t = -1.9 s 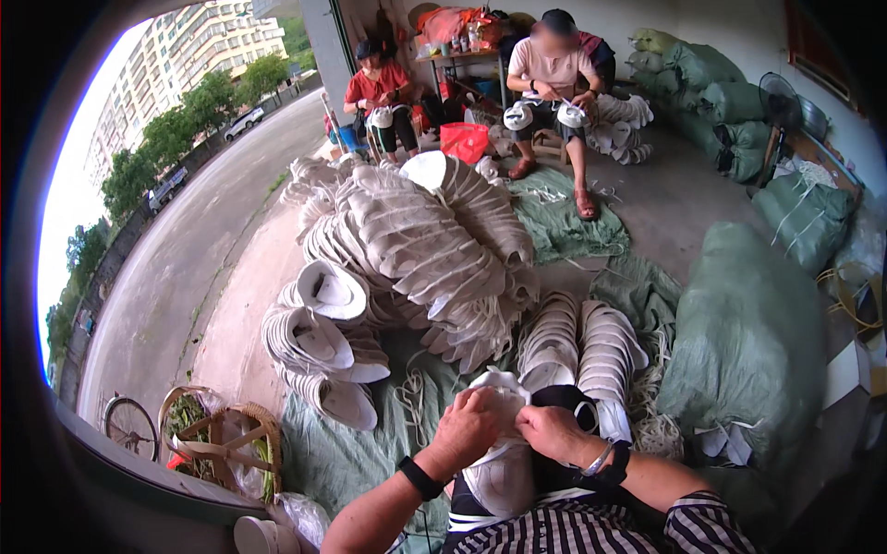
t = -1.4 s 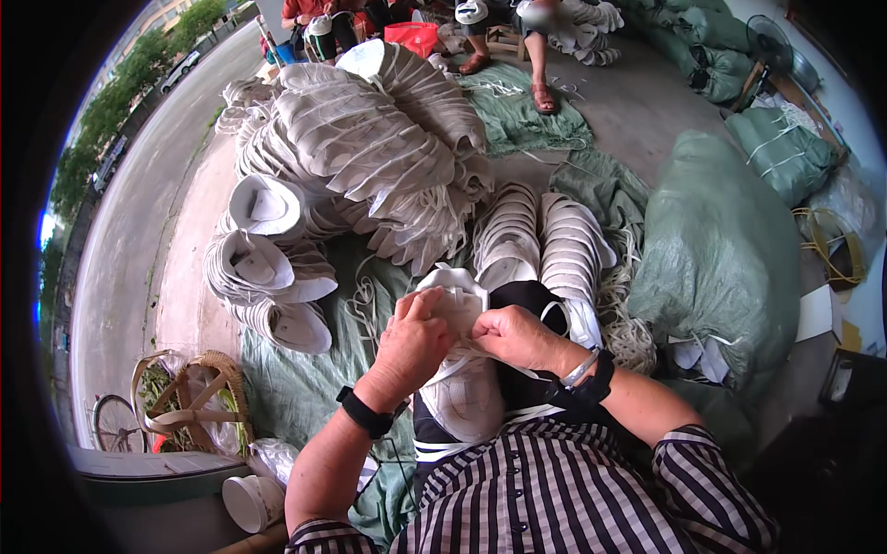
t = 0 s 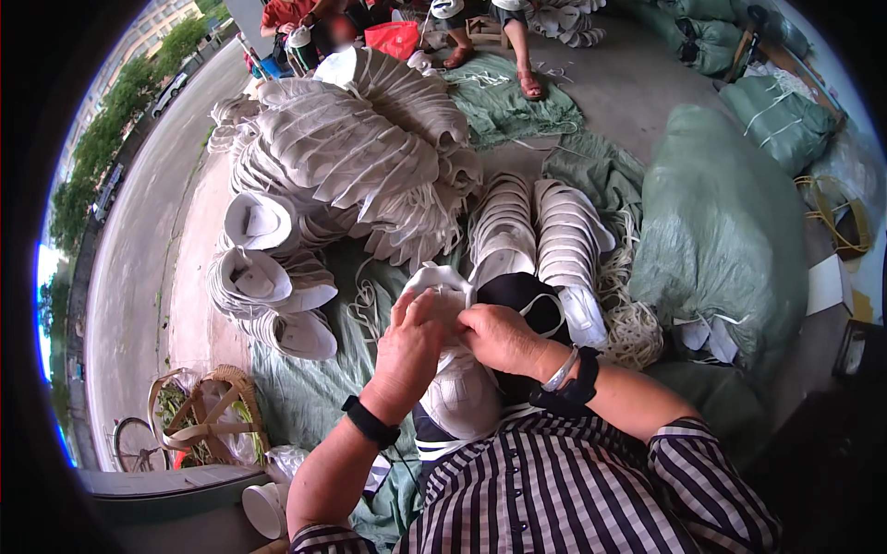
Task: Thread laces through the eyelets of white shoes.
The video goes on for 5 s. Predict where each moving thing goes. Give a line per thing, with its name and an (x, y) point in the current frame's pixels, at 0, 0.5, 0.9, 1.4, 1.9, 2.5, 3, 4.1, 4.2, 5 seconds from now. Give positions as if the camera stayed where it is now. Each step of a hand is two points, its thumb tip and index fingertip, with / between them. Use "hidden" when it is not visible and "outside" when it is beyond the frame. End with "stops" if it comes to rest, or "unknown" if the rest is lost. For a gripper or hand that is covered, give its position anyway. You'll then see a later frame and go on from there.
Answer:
white shoelace: (452, 355) (443, 353) (438, 348) (457, 339) stops
left hand: (437, 343)/(444, 318) (387, 312)/(396, 318) (211, 380)/(214, 381) (438, 374)/(437, 361) (424, 351)/(413, 345) (410, 348)/(400, 346) (422, 359)/(413, 354) (389, 338)/(381, 340) (389, 340)/(382, 342) (348, 350)/(345, 351)
right hand: (462, 334)/(463, 330) (474, 344)/(478, 341) (695, 237)/(694, 243) (535, 283)/(523, 278) (527, 296)/(531, 298) (491, 337)/(488, 330) (497, 355)/(499, 346) (489, 344)/(482, 336) (485, 352)/(483, 345) (530, 321)/(532, 322)

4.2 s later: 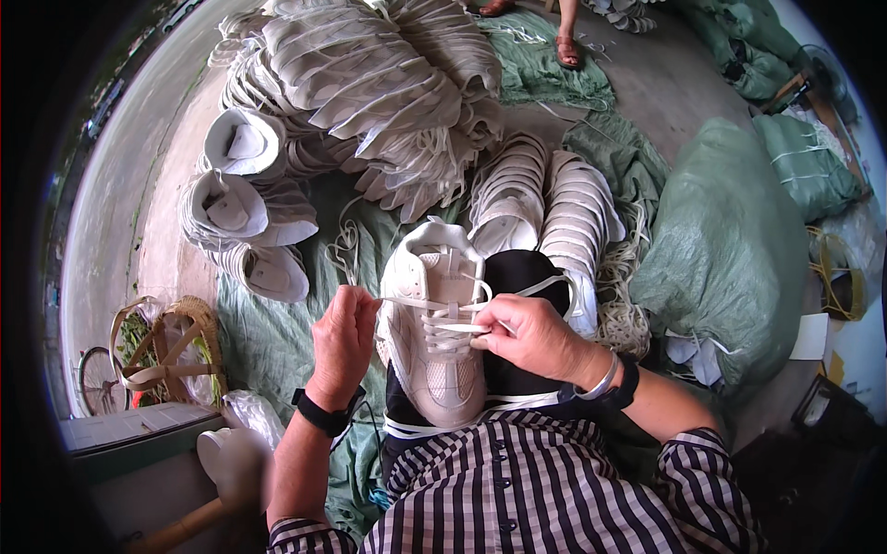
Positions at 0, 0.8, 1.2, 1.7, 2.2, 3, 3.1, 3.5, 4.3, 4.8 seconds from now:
left hand: (371, 303)/(363, 304) (323, 306)/(319, 308) (363, 300)/(345, 268) (424, 339)/(431, 331) (398, 317)/(400, 302) (408, 314)/(408, 328) (406, 310)/(408, 325) (415, 311)/(407, 309) (437, 290)/(434, 282) (416, 263)/(428, 264)
right hand: (481, 336)/(481, 327) (536, 309)/(538, 310) (569, 277)/(571, 238) (500, 304)/(500, 303) (491, 315)/(496, 314) (487, 314)/(494, 313) (491, 316)/(493, 313) (493, 306)/(486, 299) (465, 292)/(460, 285) (430, 270)/(426, 293)

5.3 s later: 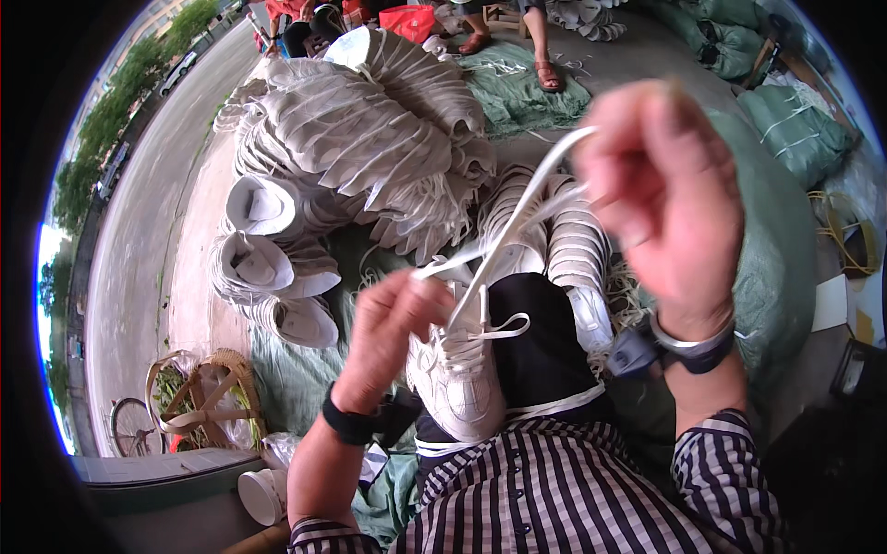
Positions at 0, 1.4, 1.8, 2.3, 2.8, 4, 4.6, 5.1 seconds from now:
white shoelace: (464, 325) (458, 342) (452, 343) (457, 336) stops
left hand: (420, 288)/(443, 295) (380, 328)/(394, 346) (322, 343)/(331, 340) (423, 361)/(419, 358) (416, 336)/(410, 357) (420, 343)/(411, 350) (386, 317)/(388, 325) (376, 311)/(381, 317)
right hand: (692, 88)/(619, 135) (507, 321)/(507, 325) (508, 341)/(510, 346) (520, 287)/(515, 294) (522, 281)/(515, 287) (500, 350)/(504, 335) (495, 350)/(500, 336) (501, 321)/(506, 313)

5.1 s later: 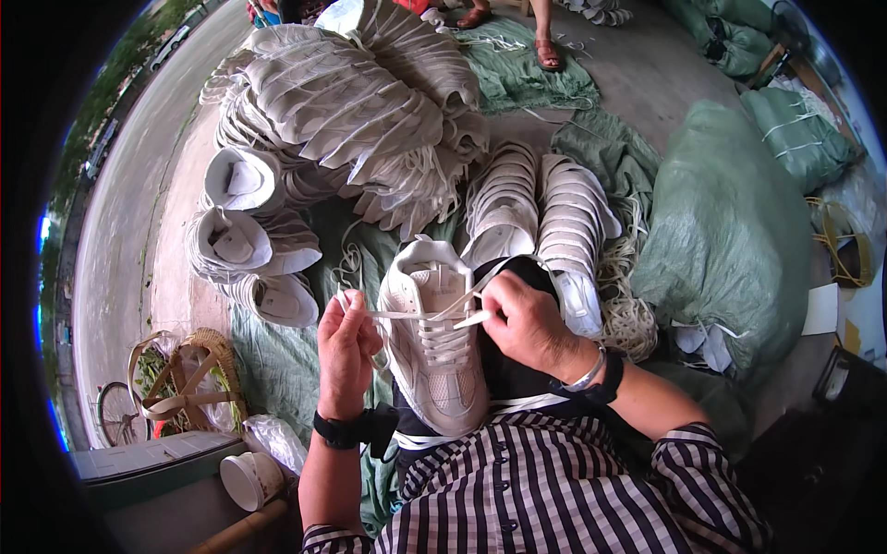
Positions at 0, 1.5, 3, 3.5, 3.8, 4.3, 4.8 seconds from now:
white shoelace: (442, 324) (442, 330) (445, 328) (443, 343) (437, 337) (441, 332) (434, 342)
left hand: (356, 296)/(361, 302) (364, 305)/(373, 292) (406, 312)/(398, 320) (396, 335)/(416, 309) (392, 325)/(406, 314) (390, 328)/(396, 319) (393, 329)/(391, 319)
right hand: (489, 310)/(494, 302) (482, 302)/(484, 302) (484, 307)/(485, 305) (480, 318)/(476, 309) (449, 298)/(448, 292) (431, 238)/(426, 234) (416, 316)/(411, 309)

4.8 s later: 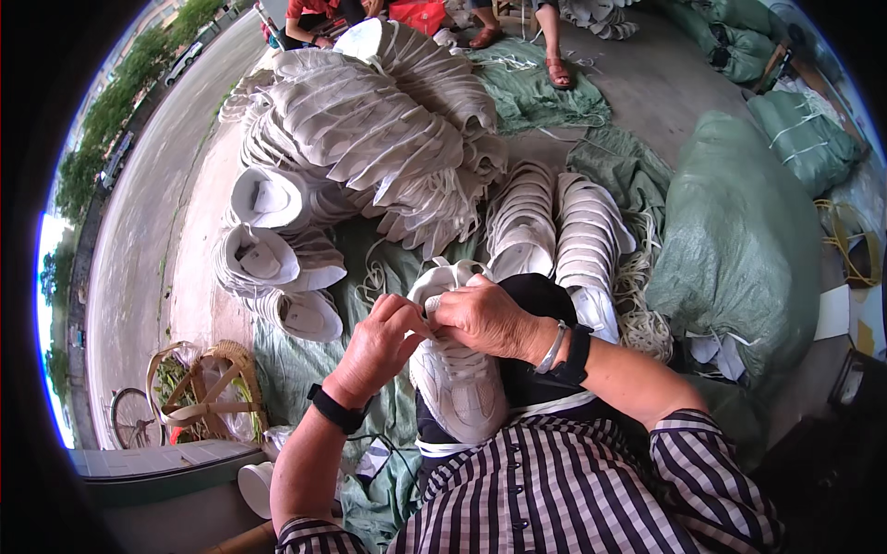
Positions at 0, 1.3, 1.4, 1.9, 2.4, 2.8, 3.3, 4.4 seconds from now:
white shoelace: (460, 355) (460, 334) (462, 332) (457, 337) (455, 342) (457, 340) (460, 337) (467, 334)
left hand: (421, 342)/(419, 332) (422, 339)/(410, 336) (421, 339)/(408, 337) (306, 323)/(320, 325) (337, 318)/(347, 312) (407, 330)/(414, 321) (418, 331)/(425, 340) (420, 312)/(426, 330)
right hand: (442, 330)/(438, 323) (535, 255)/(526, 246) (522, 264)/(513, 256) (497, 311)/(506, 311) (495, 315)/(487, 306) (475, 313)/(480, 306) (494, 247)/(493, 244) (474, 276)/(477, 275)

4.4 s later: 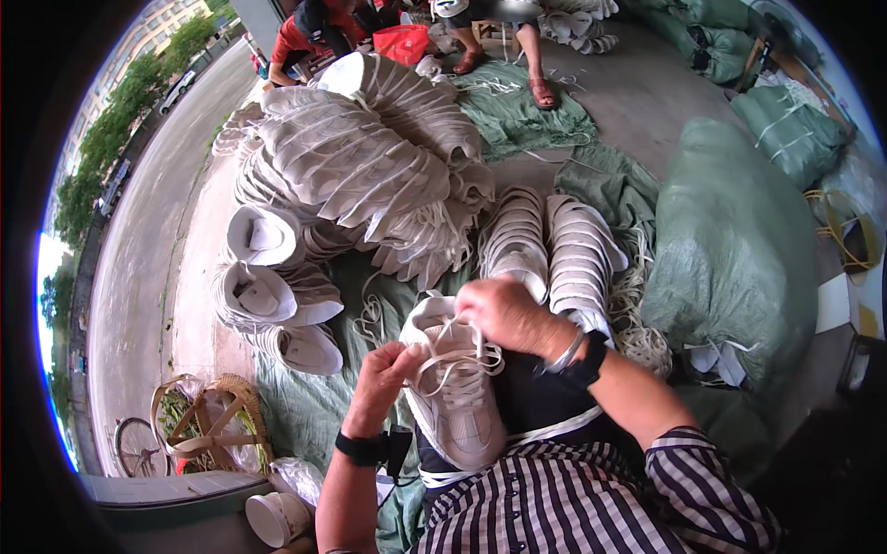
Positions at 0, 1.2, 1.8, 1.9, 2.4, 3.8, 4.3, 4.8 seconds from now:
white shoe upper: (453, 385) (389, 376) (385, 380) (429, 377) (458, 384) (397, 445) stops
white shoelace: (460, 368) (381, 403) (371, 402) (406, 374) (430, 370) hidden hidden hidden
white shoe upper: hidden (445, 442) (450, 435) (448, 463) (437, 456) (392, 431) stops
black smartphone: hidden hidden hidden hidden hidden (393, 485) (372, 487) (445, 553)
left hand: (413, 349)/(421, 365) (351, 349)/(371, 334) (327, 368)/(354, 352) (355, 348)/(372, 336) (384, 345)/(391, 333) (394, 495)/(378, 478) (386, 496)/(357, 485) outside
right hand: (464, 312)/(467, 310) (460, 355)/(449, 337) (435, 345)/(419, 341) (436, 343)/(418, 340) (424, 313)/(420, 334) (437, 378)/(426, 347) (442, 366)/(439, 337) unknown

